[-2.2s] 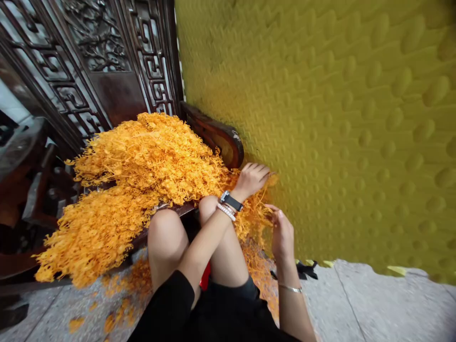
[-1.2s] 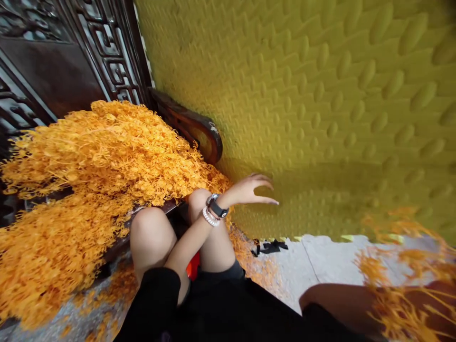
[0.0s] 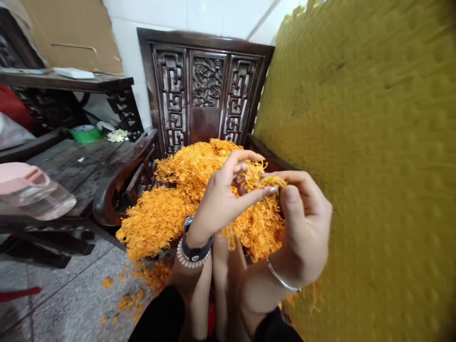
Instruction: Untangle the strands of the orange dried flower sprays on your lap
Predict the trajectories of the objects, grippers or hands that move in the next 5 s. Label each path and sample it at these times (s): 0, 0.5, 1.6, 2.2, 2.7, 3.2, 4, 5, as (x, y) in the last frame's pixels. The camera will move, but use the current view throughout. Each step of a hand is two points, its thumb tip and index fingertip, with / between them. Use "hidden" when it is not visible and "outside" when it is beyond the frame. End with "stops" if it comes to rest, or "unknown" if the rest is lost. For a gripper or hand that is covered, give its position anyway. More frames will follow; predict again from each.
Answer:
orange flower spray: (251, 195) (224, 222) (225, 247) (227, 252) (247, 251) (199, 271) (222, 249) (215, 247)
left hand: (276, 194)/(266, 160) (227, 175)/(230, 181) (238, 196)/(244, 193) (251, 214)/(243, 170) (270, 219)/(258, 234) (192, 195)/(210, 226) (228, 199)/(226, 222) (208, 192)/(208, 211)
right hand: (278, 187)/(270, 182) (241, 179)/(237, 180) (269, 195)/(269, 194) (247, 190)/(246, 197) (284, 187)/(279, 201) (300, 192)/(285, 193) (234, 194)/(232, 189) (255, 197)/(250, 217)

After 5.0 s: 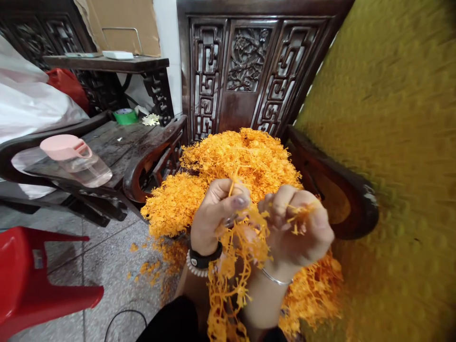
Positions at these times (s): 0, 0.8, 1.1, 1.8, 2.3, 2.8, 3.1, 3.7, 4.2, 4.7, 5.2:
orange flower spray: (239, 256) (238, 251) (237, 272) (240, 253) (249, 256) (269, 264) (217, 281) (238, 194) (242, 177) (241, 186) (239, 185)
left hand: (238, 186)/(234, 209) (249, 176)/(246, 195) (258, 189)/(245, 220) (262, 184)/(232, 183) (268, 194)/(258, 211) (278, 194)/(263, 218) (222, 170)/(227, 210) (211, 163)/(220, 160) (244, 169)/(274, 157) (208, 170)/(223, 207) (210, 171)/(215, 215)
right hand: (307, 204)/(293, 230) (258, 194)/(252, 209) (298, 204)/(297, 234) (263, 192)/(252, 198) (270, 193)/(267, 211) (305, 182)/(293, 212) (368, 190)/(345, 217) (334, 208)/(325, 193) (235, 187)/(233, 178) (242, 213)/(238, 229) (326, 217)/(316, 212)

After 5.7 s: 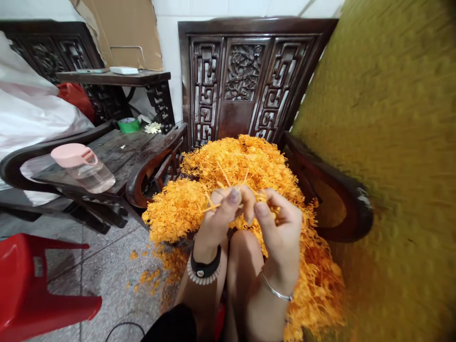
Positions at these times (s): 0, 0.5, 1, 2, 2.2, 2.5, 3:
orange flower spray: (239, 198) (235, 203) (235, 193) (229, 185) (233, 186) (239, 190) (249, 199)
left hand: (229, 184)/(241, 218) (250, 179)/(238, 203) (261, 191)/(252, 217) (206, 170)/(227, 194) (228, 173)/(251, 197) (252, 178)/(260, 188) (258, 184)/(253, 214)
right hand: (257, 200)/(255, 214) (247, 197)/(247, 211) (283, 202)/(275, 223) (231, 194)/(235, 188) (236, 189)/(236, 185) (258, 186)/(259, 208) (277, 197)/(275, 224)

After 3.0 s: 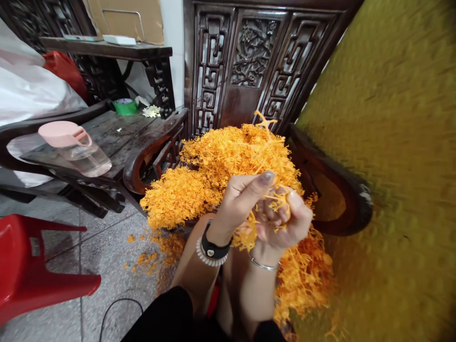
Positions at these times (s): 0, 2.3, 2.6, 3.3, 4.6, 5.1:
orange flower spray: (258, 190) (142, 217) (174, 205) (211, 191) (236, 220) (239, 205)
left hand: (271, 174)/(261, 206) (63, 189)/(123, 211) (114, 166)/(142, 188) (164, 152)/(191, 172) (216, 160)/(233, 192) (245, 172)/(238, 186)

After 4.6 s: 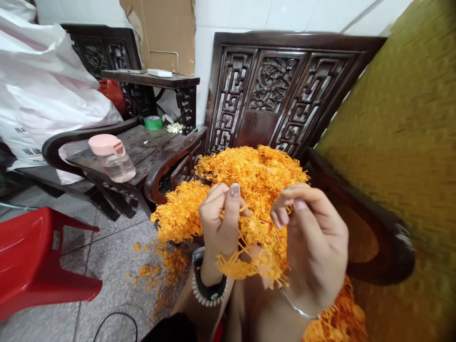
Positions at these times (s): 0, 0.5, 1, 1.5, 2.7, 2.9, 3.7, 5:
orange flower spray: (253, 247) (256, 231) (259, 239) (248, 200) (272, 214) (263, 221) (256, 215) (261, 223)
left hand: (237, 185)/(250, 217) (265, 200)/(255, 212) (268, 205)/(261, 234) (254, 188)/(257, 186) (286, 226)/(270, 205) (278, 210)/(278, 206) (268, 196)/(279, 195) (257, 188)/(270, 191)
right hand: (291, 199)/(281, 191) (269, 199)/(266, 216) (353, 192)/(332, 205) (293, 206)/(289, 213) (268, 242)/(268, 233) (264, 239)/(267, 243) (280, 209)/(270, 214) (345, 229)/(311, 253)

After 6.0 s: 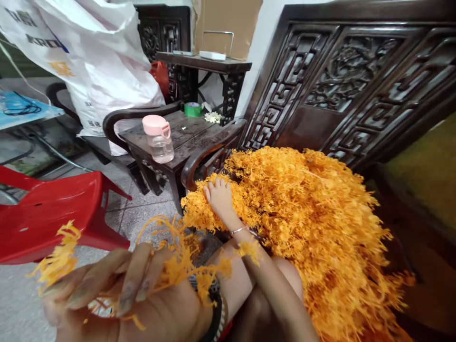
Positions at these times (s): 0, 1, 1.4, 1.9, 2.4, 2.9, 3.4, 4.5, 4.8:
orange flower spray: (211, 221) (263, 214) (288, 227) (283, 258) (307, 255) (309, 232) (309, 277) (288, 252) (285, 260)
right hand: (206, 186)/(209, 186) (380, 224)/(306, 212) (338, 249)/(325, 266) (412, 277)/(391, 260) (317, 256)/(319, 257) (359, 218)/(350, 229) (370, 291)/(368, 308) (329, 241)/(320, 250) (345, 251)/(322, 230)

